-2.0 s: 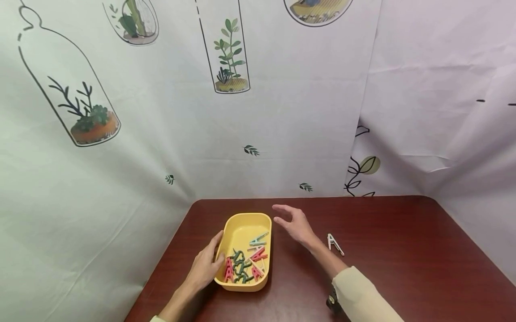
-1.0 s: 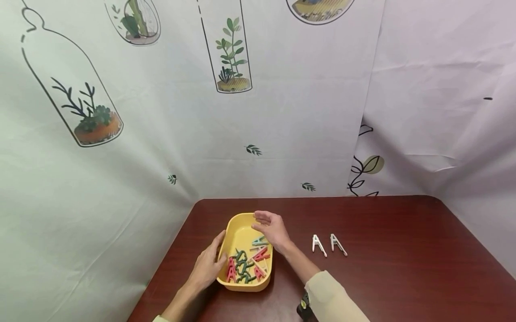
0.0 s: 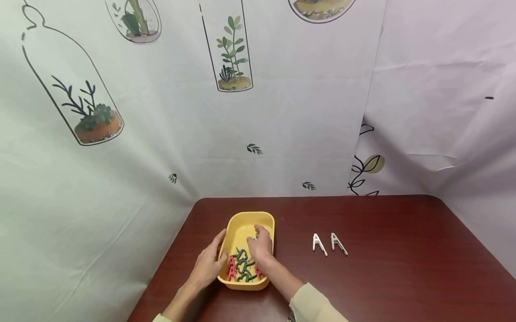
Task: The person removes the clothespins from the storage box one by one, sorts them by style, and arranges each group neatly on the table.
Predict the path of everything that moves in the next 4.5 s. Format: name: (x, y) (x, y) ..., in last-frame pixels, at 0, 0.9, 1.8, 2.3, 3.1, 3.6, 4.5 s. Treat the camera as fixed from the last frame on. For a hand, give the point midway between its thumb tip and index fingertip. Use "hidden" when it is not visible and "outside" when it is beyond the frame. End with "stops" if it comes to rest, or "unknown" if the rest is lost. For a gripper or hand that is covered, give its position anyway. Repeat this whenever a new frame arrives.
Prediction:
light teal clothespin: hidden (247, 238) (243, 239) (242, 239) (239, 237) stops
right hand: (247, 234) (249, 237) (242, 232) (239, 233) (234, 241) stops

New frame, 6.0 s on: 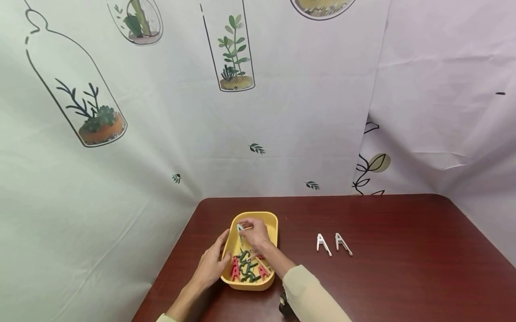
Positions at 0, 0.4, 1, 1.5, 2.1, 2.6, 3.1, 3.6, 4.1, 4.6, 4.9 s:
light teal clothespin: (242, 231) (243, 229) (248, 224) (261, 217) (284, 210) (305, 203) (330, 206) (346, 217) (359, 230) (363, 239) (364, 240)
right hand: (233, 231) (235, 228) (241, 220) (253, 212) (279, 203) (301, 196) (327, 200) (343, 210) (354, 222) (358, 232) (359, 234)

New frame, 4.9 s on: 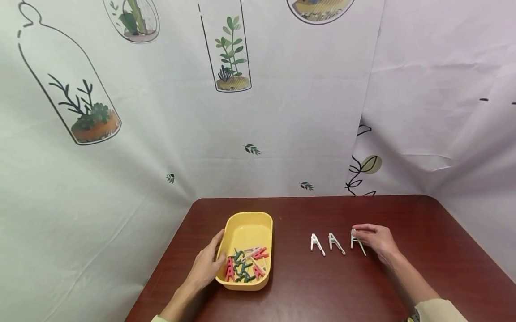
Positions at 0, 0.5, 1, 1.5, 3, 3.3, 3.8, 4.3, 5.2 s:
right hand: (352, 234) (353, 234) (355, 235) (355, 237) (358, 231) (360, 224) (349, 214) (318, 214) (258, 226)

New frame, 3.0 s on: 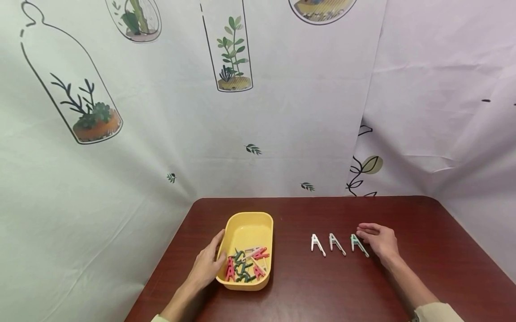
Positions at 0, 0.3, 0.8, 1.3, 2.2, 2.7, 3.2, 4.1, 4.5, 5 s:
pale pinkish-beige clothespin: (252, 252) (252, 252) (252, 252) (252, 252) (252, 252) (252, 252) (252, 252) (242, 252) stops
right hand: (359, 232) (360, 224) (350, 214) (319, 215) (259, 226) (248, 226) (244, 236) (245, 244) (242, 249) (238, 250)

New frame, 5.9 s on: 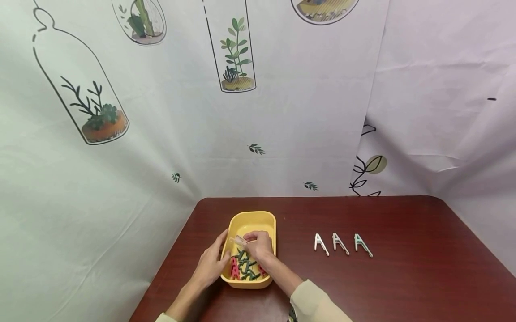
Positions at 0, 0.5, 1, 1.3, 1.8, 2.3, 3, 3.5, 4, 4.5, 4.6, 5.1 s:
pale pinkish-beige clothespin: (239, 241) (240, 235) (241, 229) (242, 230) (242, 229) (244, 225) (263, 215) (279, 210) (294, 210) (312, 210) (316, 211) (337, 216)
right hand: (239, 247) (237, 239) (239, 233) (241, 229) (242, 227) (245, 222) (264, 211) (281, 206) (297, 205) (317, 207) (320, 207) (341, 211)

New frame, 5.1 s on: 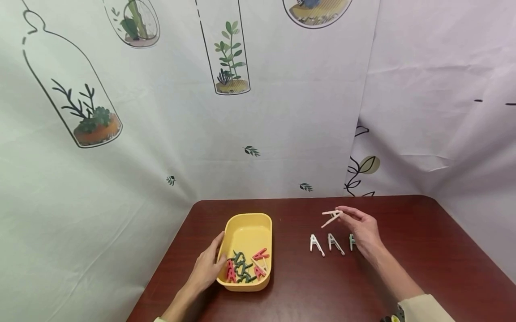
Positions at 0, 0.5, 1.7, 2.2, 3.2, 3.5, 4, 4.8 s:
pale pinkish-beige clothespin: (332, 216) (354, 222) (372, 240) (377, 242) stops
right hand: (336, 212) (358, 215) (372, 232) (374, 233) (374, 226) (373, 222) (372, 212) (335, 204)

